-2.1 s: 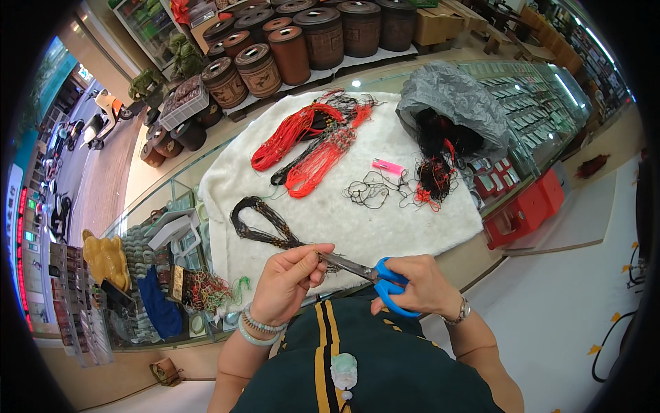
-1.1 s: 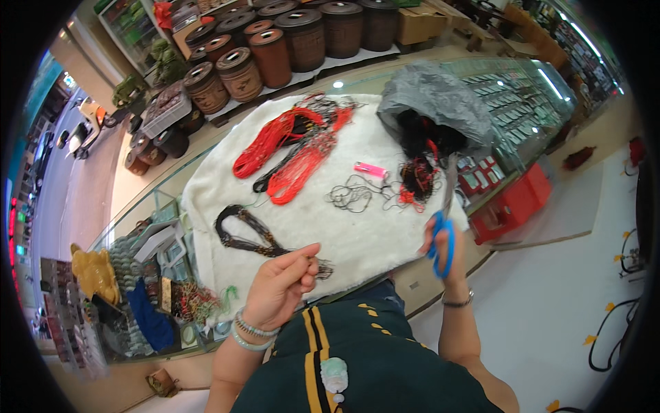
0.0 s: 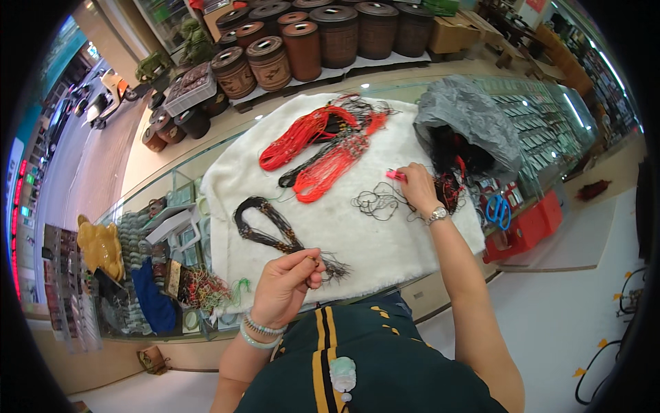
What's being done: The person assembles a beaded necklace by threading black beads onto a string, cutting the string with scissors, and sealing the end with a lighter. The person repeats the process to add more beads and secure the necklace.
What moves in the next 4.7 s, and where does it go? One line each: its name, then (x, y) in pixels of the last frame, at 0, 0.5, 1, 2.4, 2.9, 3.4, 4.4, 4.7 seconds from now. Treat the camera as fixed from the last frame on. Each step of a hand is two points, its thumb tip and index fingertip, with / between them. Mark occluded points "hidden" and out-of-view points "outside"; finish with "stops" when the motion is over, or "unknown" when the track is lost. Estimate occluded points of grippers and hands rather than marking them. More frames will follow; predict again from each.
pink lighter: (397, 176) (418, 159) (348, 260) (349, 262) (344, 255) (351, 271) (348, 272) (341, 271)
left hand: (305, 260)/(317, 248) (308, 261)/(318, 247) (311, 271)/(313, 259) (317, 284)/(319, 273) (320, 290)/(316, 280) (313, 278)/(311, 272) (311, 270)/(315, 261) (310, 270)/(315, 263)
right hand: (406, 179)/(399, 172) (416, 159)/(419, 154) (330, 257)/(322, 274) (322, 261)/(313, 268) (319, 256)/(319, 270) (325, 275)/(322, 281) (328, 272)/(332, 258) (328, 268)/(325, 248)

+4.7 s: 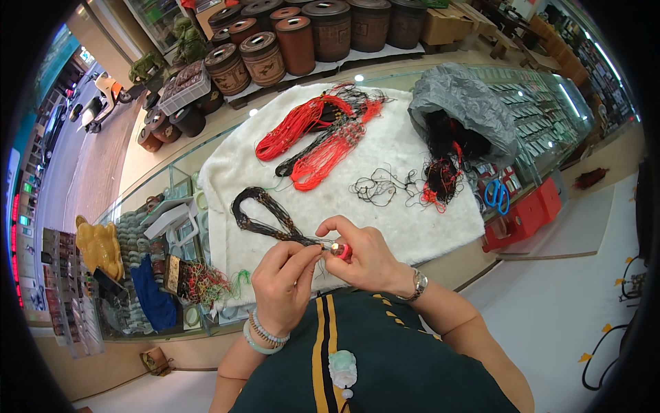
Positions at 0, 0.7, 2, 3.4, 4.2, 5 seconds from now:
pink lighter: (342, 251) (340, 253) (348, 212) (401, 144) stops
black beaded necklace cord: (323, 247) (326, 250) (316, 256) (283, 229) (268, 262) (270, 232)
left hand: (311, 255)/(316, 247) (313, 258)/(317, 250) (309, 260)/(312, 254) (179, 241)/(205, 256) (190, 206)/(243, 201) (225, 173)/(258, 190)
right hand: (329, 253)/(325, 233) (331, 257)/(326, 238) (340, 217)/(336, 219) (344, 223)/(337, 225) (340, 266)/(334, 261) (315, 247)/(317, 243)

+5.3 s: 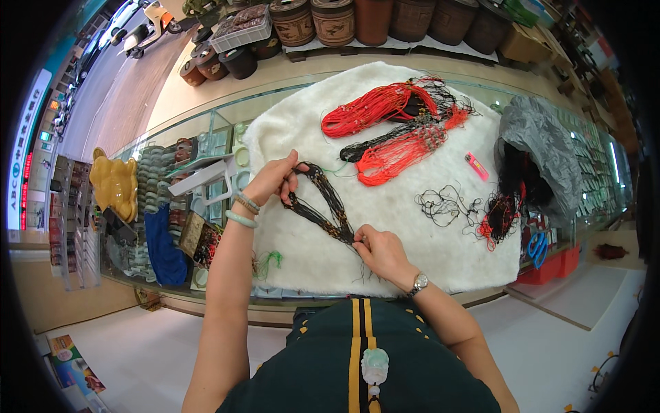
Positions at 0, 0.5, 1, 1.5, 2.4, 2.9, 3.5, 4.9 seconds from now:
black beaded necklace cord: (440, 205) (440, 205) (440, 205) (439, 204) (516, 220) (464, 209) (407, 228) (432, 252)
left hand: (294, 150)/(306, 171) (282, 159)/(275, 164) (290, 179)/(298, 175) (291, 237)/(300, 230) (355, 243)/(369, 225) (452, 216)/(451, 207) (259, 146)/(379, 164) (405, 251)/(419, 180)
right hand: (358, 245)/(362, 241) (354, 245)/(359, 240) (351, 244)/(355, 237) (432, 211)/(433, 217) (552, 174)/(536, 192) (491, 189)/(475, 207) (482, 209)/(468, 219) (443, 220)/(410, 173)

